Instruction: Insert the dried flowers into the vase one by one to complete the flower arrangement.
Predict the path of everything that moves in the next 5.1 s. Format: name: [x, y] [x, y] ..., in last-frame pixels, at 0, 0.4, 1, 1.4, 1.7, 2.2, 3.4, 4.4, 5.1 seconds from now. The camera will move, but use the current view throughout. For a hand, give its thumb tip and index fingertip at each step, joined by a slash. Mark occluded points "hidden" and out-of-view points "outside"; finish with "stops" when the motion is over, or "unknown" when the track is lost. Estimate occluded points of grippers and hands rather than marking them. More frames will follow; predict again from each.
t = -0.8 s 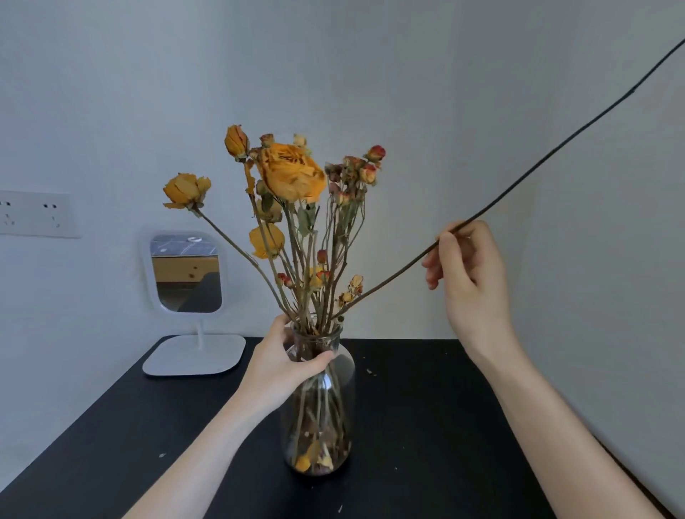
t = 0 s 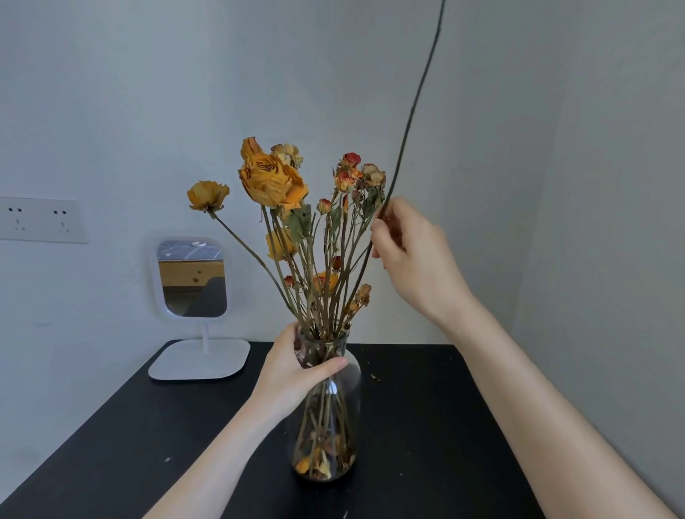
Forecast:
long dried stem with small orange flower: [399, 161] [377, 177] [361, 221] [358, 254] [360, 268] [363, 275] [364, 264] [357, 263] [365, 266]
bunch of dried roses: [310, 246] [310, 246] [310, 246] [310, 246] [310, 246] [310, 246] [327, 235] stops
left hand: [348, 358]/[324, 325] [345, 359]/[320, 322] [345, 360]/[327, 327] [342, 364]/[331, 333] [342, 362]/[331, 331] [340, 361]/[334, 335] [313, 320]/[314, 293] [323, 321]/[317, 294] [335, 339]/[330, 320]
right hand: [373, 218]/[372, 233] [353, 247]/[353, 253] [339, 258]/[344, 265] [343, 272]/[349, 275] [351, 239]/[345, 259] [358, 251]/[346, 272] [341, 329]/[342, 296] [339, 326]/[342, 296] [329, 333]/[329, 322]

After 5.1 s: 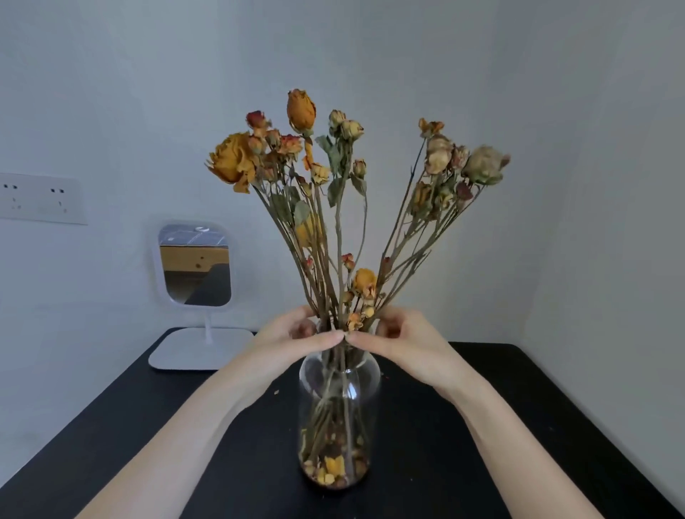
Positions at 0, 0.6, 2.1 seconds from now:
long dried stem with small orange flower: [382, 260] [383, 260] [369, 225]
clear glass vase: [338, 412] [338, 412] [341, 317]
bunch of dried roses: [340, 225] [343, 225] [343, 205]
left hand: [350, 339]/[342, 317] [319, 363]/[313, 325] [355, 333]/[326, 296]
right hand: [343, 332]/[342, 319] [363, 350]/[361, 308] [335, 287]/[339, 274]

